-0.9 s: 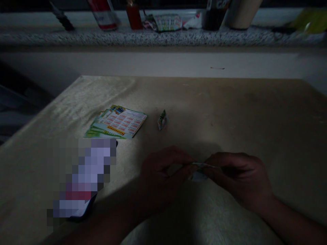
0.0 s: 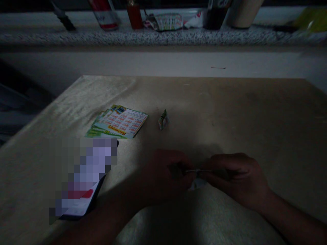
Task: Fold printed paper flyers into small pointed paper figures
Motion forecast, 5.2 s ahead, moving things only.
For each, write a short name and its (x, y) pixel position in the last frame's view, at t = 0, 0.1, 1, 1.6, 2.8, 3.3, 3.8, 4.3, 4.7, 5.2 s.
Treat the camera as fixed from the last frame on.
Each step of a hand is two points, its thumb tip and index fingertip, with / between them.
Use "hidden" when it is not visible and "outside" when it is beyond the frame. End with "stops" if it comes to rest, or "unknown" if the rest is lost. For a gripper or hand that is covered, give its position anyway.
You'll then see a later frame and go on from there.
partly folded printed paper flyer: (198, 178) (198, 180) (200, 184) (198, 180) (199, 174) (201, 170) (201, 168) (202, 172) (204, 174) (206, 175)
left hand: (194, 175)/(194, 177) (196, 175)/(195, 179) (195, 177)/(196, 178) (195, 171)/(197, 174) (193, 170)/(198, 174) (194, 172)/(205, 174) (192, 164)/(191, 161) (196, 172)/(193, 183) (199, 173)/(195, 181) (196, 176)/(196, 185)
right hand: (200, 176)/(201, 178) (200, 176)/(201, 178) (201, 177)/(200, 181) (203, 171)/(200, 174) (205, 166)/(203, 169) (205, 162)/(205, 169) (206, 162)/(208, 168) (204, 165)/(205, 167) (204, 166)/(206, 171) (205, 163)/(205, 171)

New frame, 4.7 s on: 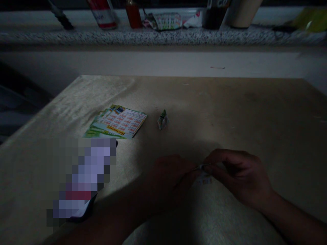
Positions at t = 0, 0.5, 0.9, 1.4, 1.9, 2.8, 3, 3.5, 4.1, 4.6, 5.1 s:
partly folded printed paper flyer: (203, 174) (205, 175) (203, 174) (200, 174) (199, 171) (200, 166) (201, 165) (201, 174) (202, 177) (201, 173) (200, 174)
left hand: (198, 173)/(194, 182) (195, 177)/(195, 185) (195, 175)/(196, 181) (196, 168)/(194, 178) (196, 168)/(195, 179) (196, 166)/(197, 173) (198, 172)/(202, 174) (195, 172)/(200, 172) (198, 175)/(200, 179) (197, 173)/(197, 174) (197, 172)/(199, 172)
right hand: (203, 166)/(205, 171) (204, 163)/(204, 172) (204, 168)/(203, 172) (205, 168)/(204, 173) (202, 173)/(204, 181) (207, 166)/(206, 172) (207, 167)/(206, 169) (207, 173)/(199, 174) (205, 174)/(202, 178) stops

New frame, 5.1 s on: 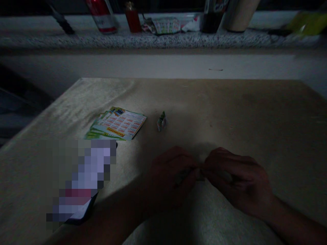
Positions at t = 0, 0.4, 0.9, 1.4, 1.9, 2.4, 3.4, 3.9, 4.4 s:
partly folded printed paper flyer: (199, 175) (201, 176) (201, 175) (196, 164) (195, 166) (193, 171) (201, 170) (202, 175) (204, 169)
left hand: (196, 173)/(198, 172) (197, 174)/(200, 174) (196, 172)/(197, 174) (187, 161)/(190, 162) (195, 168)/(194, 166) (199, 179)/(191, 169) (195, 184)/(186, 161) (194, 192)/(172, 168) (192, 174)/(174, 160)
right hand: (205, 173)/(202, 178) (205, 173)/(203, 178) (206, 172)/(205, 177) (202, 171)/(200, 170) (203, 172)/(202, 160) (203, 174)/(205, 180) (211, 166)/(209, 165) (209, 167)/(209, 169) (217, 168)/(211, 166)

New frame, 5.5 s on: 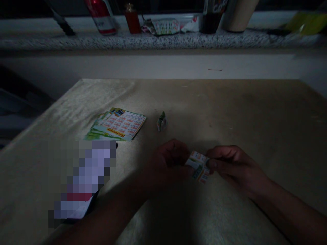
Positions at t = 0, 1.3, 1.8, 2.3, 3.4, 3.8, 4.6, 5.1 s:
partly folded printed paper flyer: (198, 167) (195, 168) (194, 160) (193, 169) (194, 170) (193, 169) (193, 167) (197, 159)
left hand: (196, 174)/(185, 159) (196, 165)/(192, 172) (195, 162)/(191, 156) (189, 163)/(190, 151) (182, 179)/(185, 177) (182, 176)/(184, 177) (184, 174)/(183, 177) (195, 172)/(193, 175)
right hand: (209, 164)/(207, 165) (202, 166)/(206, 171) (203, 164)/(207, 169) (202, 165)/(202, 171) (206, 177)/(202, 176) (204, 177)/(201, 173) (206, 174)/(201, 174) (201, 167)/(196, 151)

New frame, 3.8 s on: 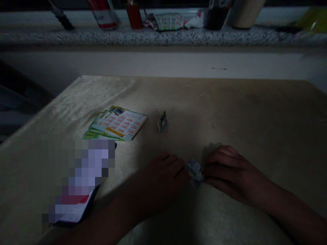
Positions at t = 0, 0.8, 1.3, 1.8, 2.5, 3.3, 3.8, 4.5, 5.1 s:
partly folded printed paper flyer: (195, 172) (194, 170) (199, 162) (205, 167) (207, 169) (212, 174) (210, 184) (215, 182) (219, 185)
left hand: (183, 179)/(185, 180) (185, 177)/(184, 179) (197, 177)/(195, 179) (203, 194)/(205, 191) (206, 196)/(209, 196) (211, 200)/(212, 207) (198, 165)/(199, 163) (200, 177)/(203, 169) (204, 180)/(206, 172)
right hand: (206, 181)/(203, 177) (208, 177)/(203, 178) (204, 170)/(198, 153) (205, 170)/(205, 161) (205, 169)/(207, 160) (205, 175)/(206, 161) (203, 181)/(204, 169) (202, 191)/(205, 177) (204, 194)/(208, 191)

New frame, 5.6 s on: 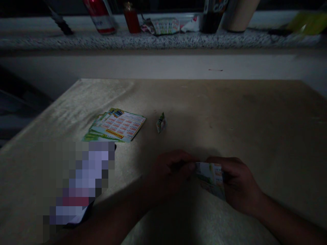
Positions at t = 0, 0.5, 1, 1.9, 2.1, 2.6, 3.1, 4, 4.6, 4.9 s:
partly folded printed paper flyer: (211, 178) (211, 176) (218, 178) (219, 183) (219, 180) (211, 165) (208, 166) (215, 171) (197, 174) (196, 174)
left hand: (196, 166)/(200, 169) (195, 167)/(200, 171) (202, 181)/(203, 168) (206, 188)/(206, 173) (204, 184)/(204, 169) (204, 181)/(205, 182) (207, 186)/(209, 196) (205, 184)/(211, 181) (189, 179)/(191, 179) (186, 180)/(186, 182)
right hand: (206, 180)/(208, 186) (206, 176)/(203, 178) (212, 181)/(204, 182) (210, 181)/(208, 189) (208, 178)/(206, 187) (209, 168)/(206, 171) (212, 171)/(203, 167) (204, 168)/(198, 161) (208, 178)/(200, 172) (207, 181)/(202, 177)

